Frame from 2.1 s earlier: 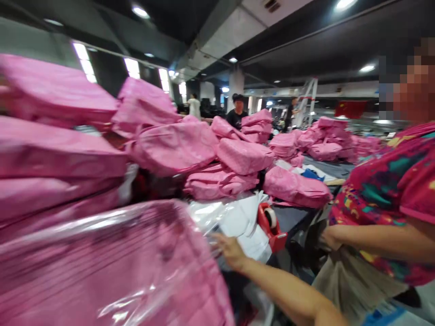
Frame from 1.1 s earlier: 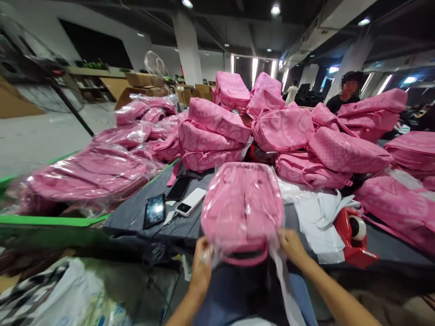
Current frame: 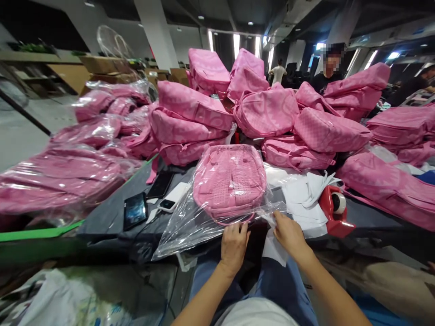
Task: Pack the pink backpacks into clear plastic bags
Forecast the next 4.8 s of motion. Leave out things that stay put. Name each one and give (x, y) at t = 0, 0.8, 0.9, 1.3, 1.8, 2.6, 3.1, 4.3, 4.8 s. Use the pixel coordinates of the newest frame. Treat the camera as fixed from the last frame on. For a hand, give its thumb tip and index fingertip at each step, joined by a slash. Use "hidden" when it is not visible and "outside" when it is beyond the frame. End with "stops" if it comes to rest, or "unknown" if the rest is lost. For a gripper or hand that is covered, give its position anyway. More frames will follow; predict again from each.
clear plastic bag: (221, 201) (219, 200) (219, 200) (219, 200) (219, 200) (219, 200) (220, 200) hidden (237, 198)
white tissue paper sheet: (274, 241) (273, 245) (272, 242) (269, 231) (271, 231) (276, 258) (275, 263) hidden hidden
left hand: (245, 231)/(245, 227) (257, 250)/(256, 233) (259, 244)/(258, 233) (261, 233)/(260, 242) (272, 250)/(279, 246) (270, 245)/(278, 243) (268, 247)/(275, 248) unknown
right hand: (279, 230)/(273, 220) (283, 236)/(275, 231) (284, 237)/(276, 230) (280, 244)/(277, 238) (277, 261)/(271, 236) (294, 262)/(286, 247) (295, 234)/(288, 225) unknown

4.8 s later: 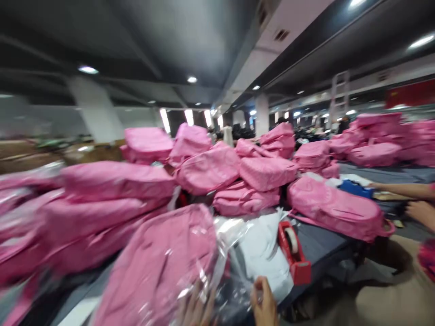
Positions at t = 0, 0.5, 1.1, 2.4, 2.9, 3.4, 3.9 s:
clear plastic bag: (178, 285) (183, 295) (179, 291) (189, 291) (179, 292) (175, 281) (176, 278)
right hand: (252, 284)/(250, 286) (259, 290)/(270, 293) (254, 290)/(267, 289) unknown

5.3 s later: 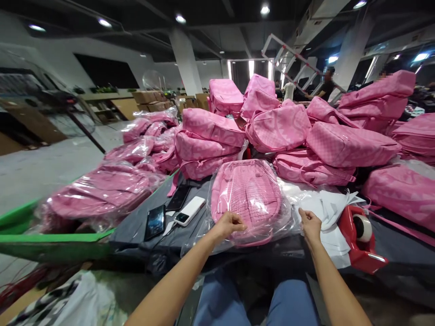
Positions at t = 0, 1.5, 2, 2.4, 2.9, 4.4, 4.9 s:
clear plastic bag: (247, 205) (241, 205) stops
left hand: (251, 228)/(243, 230) (247, 225)/(243, 228) (245, 224)/(244, 227) (246, 223)/(243, 227) (246, 222)/(243, 226) (221, 226)/(216, 229) (222, 226)/(215, 230)
right hand: (300, 207)/(302, 214) (353, 258)/(366, 275) (264, 230)/(268, 234) (261, 217)/(265, 217) (262, 204)/(266, 200) (261, 229)/(263, 215) unknown

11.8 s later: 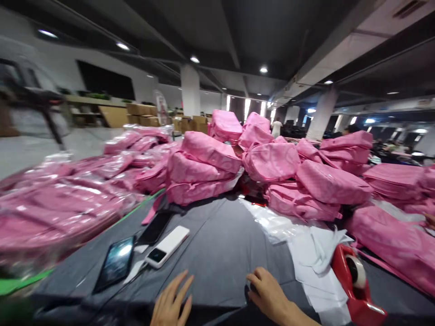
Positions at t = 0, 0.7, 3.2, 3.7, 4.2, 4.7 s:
pink backpack: (332, 184) (332, 184) hidden (236, 270) (243, 261) (243, 261)
left hand: (183, 301)/(191, 279) (202, 272)/(194, 259) (249, 251)/(249, 230) unknown
right hand: (254, 294)/(245, 282) (273, 284)/(270, 277) unknown

